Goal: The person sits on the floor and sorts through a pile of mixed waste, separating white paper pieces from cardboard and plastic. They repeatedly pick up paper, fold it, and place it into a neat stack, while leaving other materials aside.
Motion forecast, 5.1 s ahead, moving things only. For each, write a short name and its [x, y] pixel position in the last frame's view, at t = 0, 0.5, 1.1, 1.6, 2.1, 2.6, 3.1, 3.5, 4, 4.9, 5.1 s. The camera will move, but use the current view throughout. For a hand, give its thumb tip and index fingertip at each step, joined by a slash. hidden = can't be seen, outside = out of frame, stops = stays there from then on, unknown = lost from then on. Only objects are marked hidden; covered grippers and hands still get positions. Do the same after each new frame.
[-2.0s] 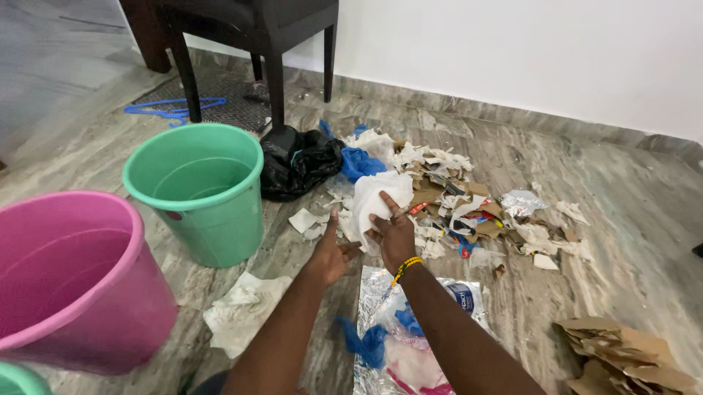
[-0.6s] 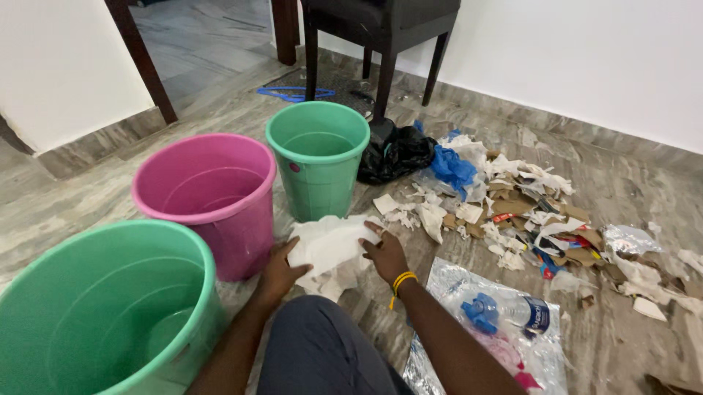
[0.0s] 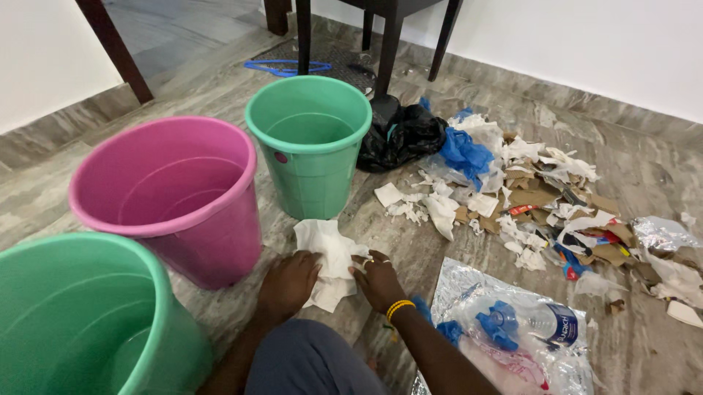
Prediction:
large white paper sheet: [328, 250] [333, 258] [324, 259] [327, 265] stops
left hand: [315, 272]/[315, 256] [329, 281]/[321, 264] [328, 286]/[315, 252] [332, 286]/[326, 248] [329, 277]/[323, 252] [333, 280]/[325, 250] [333, 280]/[325, 251] [321, 295]/[316, 258] [338, 264]/[335, 239] [394, 233]/[397, 210] [386, 235]/[394, 221]
right hand: [352, 270]/[355, 260] [341, 275]/[358, 275] [337, 286]/[325, 252] [330, 288]/[333, 251] [329, 287]/[337, 249] [332, 287]/[340, 249] [333, 291]/[340, 248] [334, 293]/[338, 245] [347, 290]/[350, 246] [423, 252]/[423, 238] [409, 242]/[408, 230]

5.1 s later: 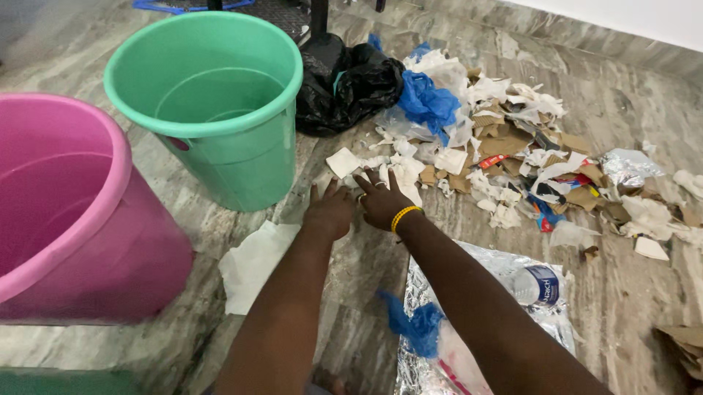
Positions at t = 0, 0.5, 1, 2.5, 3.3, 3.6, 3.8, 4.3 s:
small crumpled white paper scrap: [365, 181] [382, 180] [426, 201] [334, 256] [269, 260] hidden hidden hidden
left hand: [340, 213]/[348, 195] [354, 213]/[352, 182] [430, 204]/[414, 181] [308, 272]/[315, 256] [253, 278]/[264, 264] [259, 277]/[254, 266] [267, 282]/[273, 252] [268, 299]/[266, 255]
right hand: [368, 217]/[365, 202] [380, 188]/[382, 174] [436, 208]/[437, 192] [363, 261]/[348, 245] [279, 280]/[281, 258] [270, 297]/[282, 258] [270, 308]/[280, 253] [273, 313]/[279, 253]

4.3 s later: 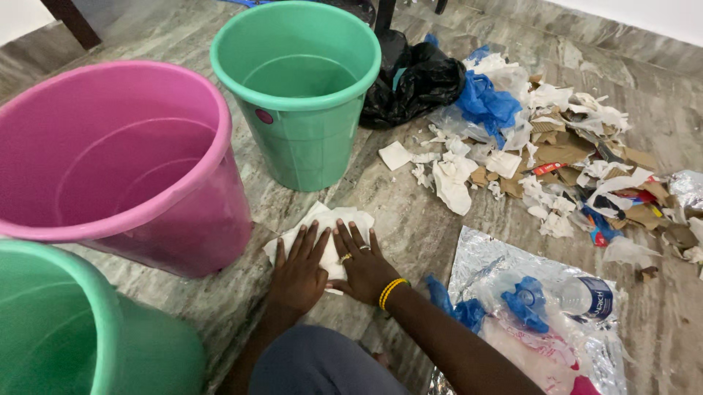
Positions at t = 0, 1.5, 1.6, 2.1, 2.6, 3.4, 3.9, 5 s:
creased white paper piece: [453, 182] [453, 182] [453, 182] [466, 152] [479, 158] [540, 215] [585, 245] [332, 253]
left hand: [323, 270]/[326, 229] [389, 173]/[392, 153] [396, 165]/[400, 145] [392, 177]/[407, 161] [426, 190]/[432, 155] [525, 207]/[491, 191] [580, 282]/[567, 200] [319, 274]/[310, 228]
right hand: [327, 284]/[337, 230] [406, 205]/[399, 180] [406, 202]/[400, 177] [430, 174]/[432, 167] [496, 162]/[496, 152] [577, 215]/[566, 185] [637, 220]/[634, 220] [358, 261]/[355, 221]

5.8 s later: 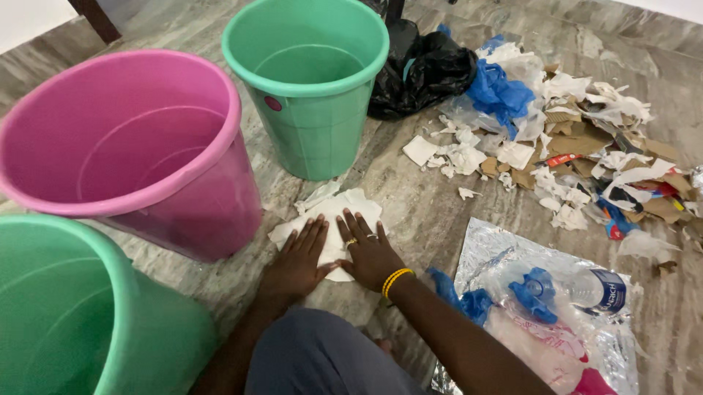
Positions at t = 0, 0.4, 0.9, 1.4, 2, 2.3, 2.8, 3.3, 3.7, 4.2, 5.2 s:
square white paper napkin: [420, 150] [420, 150] [420, 150] [420, 150] [420, 150] [420, 150] [420, 150] [429, 140] [502, 131] [662, 266] [626, 316]
left hand: [337, 261]/[325, 222] [338, 275]/[325, 223] [334, 282]/[323, 221] [329, 280]/[315, 221] [365, 229]/[367, 177] [408, 173]/[419, 143] [422, 178]/[434, 151] [421, 165]/[420, 142] [495, 139]/[495, 128] [651, 270]/[645, 264] [624, 297]/[617, 300]
right hand: [337, 260]/[339, 215] [340, 268]/[349, 217] [347, 273]/[351, 219] [347, 275]/[350, 219] [402, 260]/[394, 216] [446, 240]/[440, 190] [456, 218]/[435, 170] [451, 203]/[443, 157] [526, 188]/[539, 165] [691, 280]/[684, 267] [670, 327]/[675, 318]

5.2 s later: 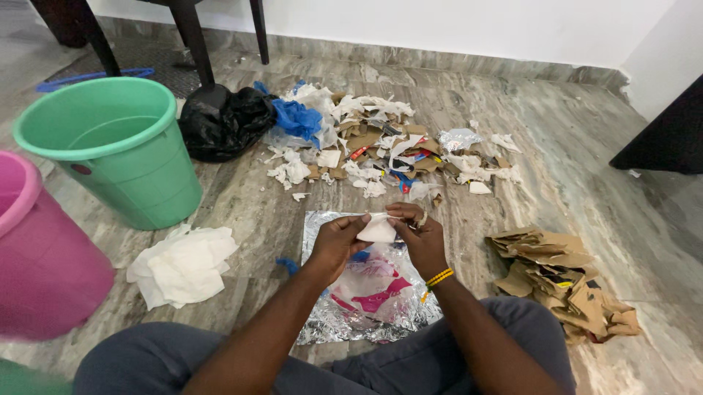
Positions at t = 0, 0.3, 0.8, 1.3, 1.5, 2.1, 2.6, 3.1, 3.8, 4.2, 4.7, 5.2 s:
square white paper napkin: [377, 228] [360, 223] [361, 234] [372, 217] [374, 217] [370, 229] [384, 223] [360, 209] [154, 259] [166, 264] [174, 267] [174, 267]
left hand: [365, 216]/[371, 221] [341, 201]/[349, 205] [352, 208]/[350, 208] [382, 237]/[369, 206] [379, 234]/[360, 200] [359, 218]/[362, 215] [356, 220]/[361, 210] [335, 209]/[339, 186] [134, 282]/[122, 251] [154, 263]/[155, 236] [182, 293]/[157, 251] [175, 289]/[154, 248]
right hand: [392, 222]/[391, 215] [383, 247]/[382, 241] [378, 229]/[372, 226] [385, 222]/[385, 223] [387, 219]/[379, 218] [387, 218]/[383, 219] [412, 211]/[402, 210] [393, 204]/[400, 200] [172, 269]/[168, 238] [177, 274]/[168, 241] [182, 302]/[183, 247] [180, 298]/[184, 246]

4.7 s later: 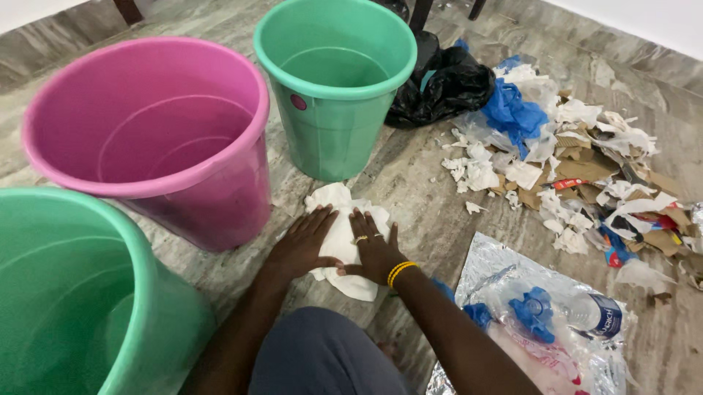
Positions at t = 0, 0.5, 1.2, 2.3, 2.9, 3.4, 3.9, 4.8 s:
square white paper napkin: [342, 236] [342, 236] [342, 236] [378, 196] [364, 216] [358, 227] [356, 229] [358, 223]
left hand: [342, 266]/[333, 211] [339, 261]/[332, 206] [462, 188]/[457, 139] [354, 220]/[385, 187] [347, 229]/[355, 190] [365, 222]/[374, 204] [334, 227]/[349, 213] [327, 225]/[353, 208]
right hand: [338, 275]/[355, 216] [341, 273]/[359, 218] [464, 236]/[465, 211] [402, 240]/[404, 193] [386, 230]/[385, 224] [374, 255]/[367, 234] [387, 279]/[390, 263] [356, 275]/[369, 260]

